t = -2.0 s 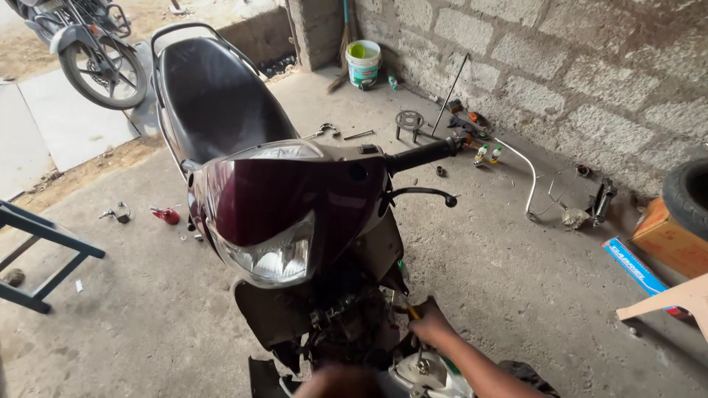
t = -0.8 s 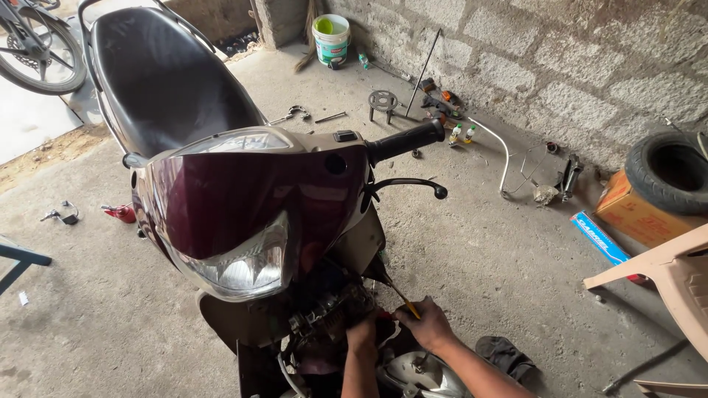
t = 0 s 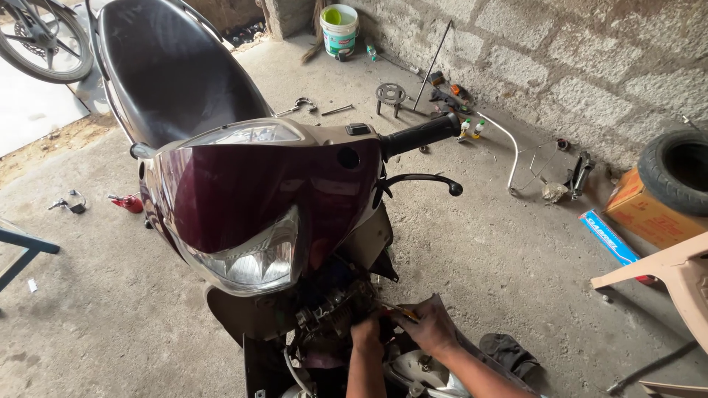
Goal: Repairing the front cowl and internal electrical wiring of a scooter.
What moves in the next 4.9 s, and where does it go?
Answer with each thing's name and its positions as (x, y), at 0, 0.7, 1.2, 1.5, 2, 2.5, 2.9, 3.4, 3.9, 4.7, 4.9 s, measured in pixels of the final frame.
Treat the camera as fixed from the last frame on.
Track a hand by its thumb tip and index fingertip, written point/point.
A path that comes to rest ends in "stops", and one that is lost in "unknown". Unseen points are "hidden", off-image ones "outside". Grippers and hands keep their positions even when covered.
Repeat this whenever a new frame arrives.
maroon TVS front cowl panel: (398, 376) (398, 379) (395, 384) (381, 392) stops
green-handled screwdriver with yellow sleeve: (412, 315) (407, 317) (396, 320) (403, 318) (351, 342) (310, 361) (323, 346) (325, 332) (323, 334) (332, 338) (333, 343)
black wire with connector: hidden hidden (290, 375) (290, 375) (287, 362) (283, 372) (282, 364) (290, 351) (289, 354) (293, 352) (295, 355)
left hand: (384, 308)/(383, 309) (383, 310)/(381, 307) (375, 321)/(382, 320) (376, 348)/(365, 346) (277, 369)/(274, 358) (282, 385)/(280, 378) (280, 359)/(286, 358) (290, 356)/(290, 344) (290, 361)/(290, 346) (299, 355)/(296, 346) (296, 354)/(294, 346)
right hand: (393, 316)/(395, 312) (393, 320)/(396, 319) (391, 325)/(398, 320) (387, 320)/(400, 319) (335, 379)/(325, 360) (325, 377)/(306, 363) (309, 364)/(308, 357) (301, 342)/(338, 331) (302, 340)/(329, 337) (310, 338)/(316, 336) (308, 346)/(305, 343)

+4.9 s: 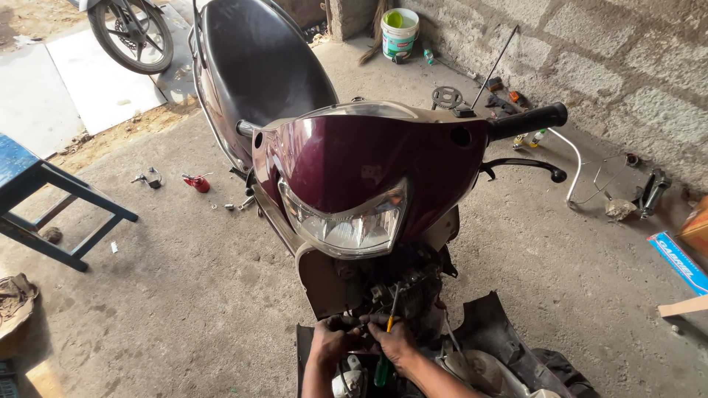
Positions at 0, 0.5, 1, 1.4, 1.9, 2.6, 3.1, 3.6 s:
maroon TVS front cowl panel: (440, 370) (440, 370) (440, 370) (440, 370) (445, 357) (452, 337) (416, 298) (405, 287)
green-handled screwdriver with yellow sleeve: (389, 325) (387, 325) (377, 332) (443, 317) (552, 294) (532, 348) (482, 350) (464, 345)
black wire with connector: (358, 329) (355, 331) (356, 332) (366, 329) (331, 337) hidden hidden hidden
right hand: (366, 325)/(362, 322) (369, 328)/(385, 321) (367, 336)/(362, 328) (383, 347)/(383, 340) (521, 287)/(507, 288) (522, 333)/(505, 342) (476, 345)/(479, 354) (458, 340)/(446, 340)

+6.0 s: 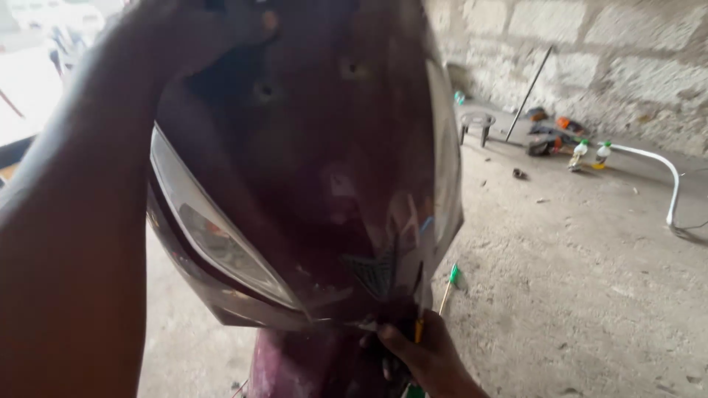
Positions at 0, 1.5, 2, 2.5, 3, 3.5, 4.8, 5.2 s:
maroon TVS front cowl panel: (310, 166) (324, 134) (320, 138) (311, 143) (313, 166) (315, 164) (306, 167) (308, 168)
green-handled screwdriver with yellow sleeve: (418, 334) hidden (450, 183) (461, 234) (465, 246) (474, 246) (476, 238) (481, 244)
left hand: (263, 30)/outside (231, 198)/(173, 180) unknown

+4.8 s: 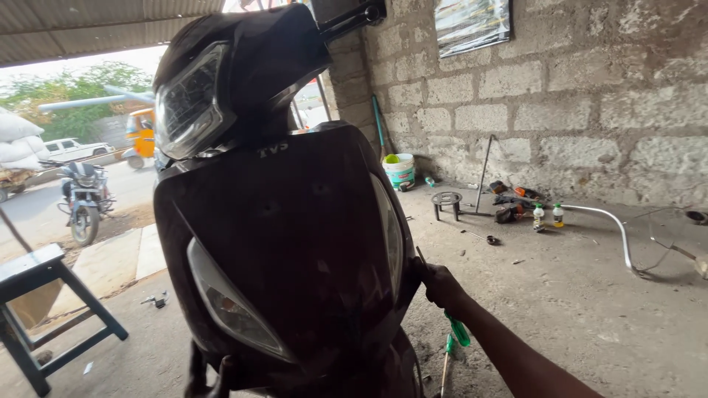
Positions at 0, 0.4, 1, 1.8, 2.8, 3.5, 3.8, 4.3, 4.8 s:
green-handled screwdriver with yellow sleeve: (445, 303) (448, 307) (446, 310) (455, 311) (431, 309) (448, 302) (443, 306) (450, 290) hidden
right hand: (416, 263)/(412, 280) (411, 284)/(405, 282) (415, 276)/(409, 287) (416, 268)/(415, 273) (409, 269)/(404, 292) (413, 266)/(415, 276) (412, 259)/(409, 272) (407, 261)/(407, 252) (378, 244)/(392, 208)

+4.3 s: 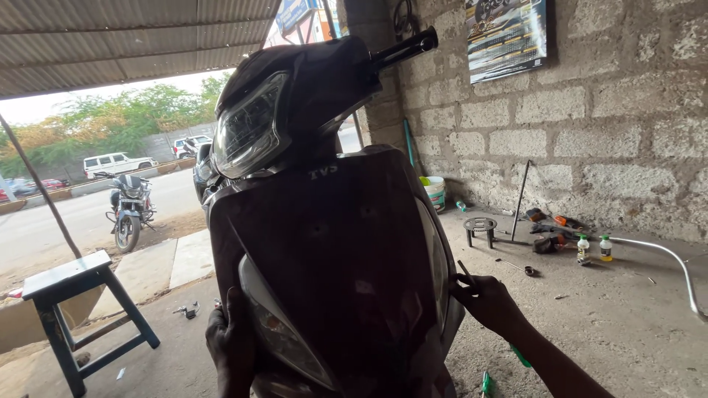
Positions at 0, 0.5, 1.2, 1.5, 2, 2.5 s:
maroon TVS front cowl panel: (337, 276) (338, 275) (341, 275) (345, 277) (350, 263) (345, 263)
left hand: (230, 292)/(240, 321) (228, 292)/(239, 320) (232, 297)/(245, 311) (227, 304)/(240, 320) (224, 206)/(212, 203) (234, 187)/(222, 185)
right hand: (451, 289)/(450, 280) (425, 270)/(438, 234) (423, 238)/(431, 209) (414, 220)/(420, 197) (402, 156)/(408, 146) (394, 139)/(409, 167)

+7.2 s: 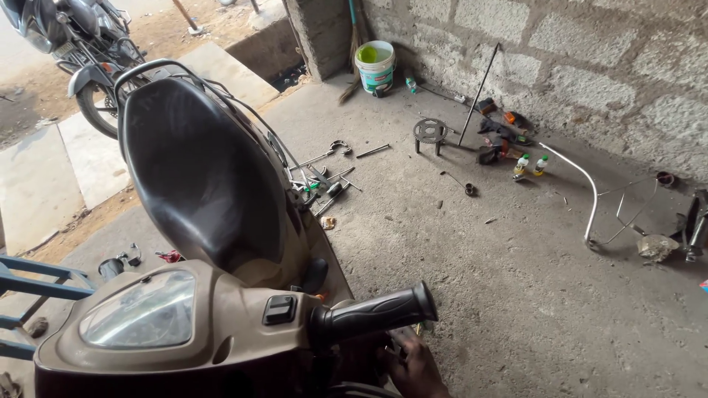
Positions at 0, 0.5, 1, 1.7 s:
maroon TVS front cowl panel: (360, 370) (356, 368) outside outside
right hand: (376, 349)/(380, 328) (373, 346)/(373, 332) (359, 387)/(383, 324) outside/(351, 351)

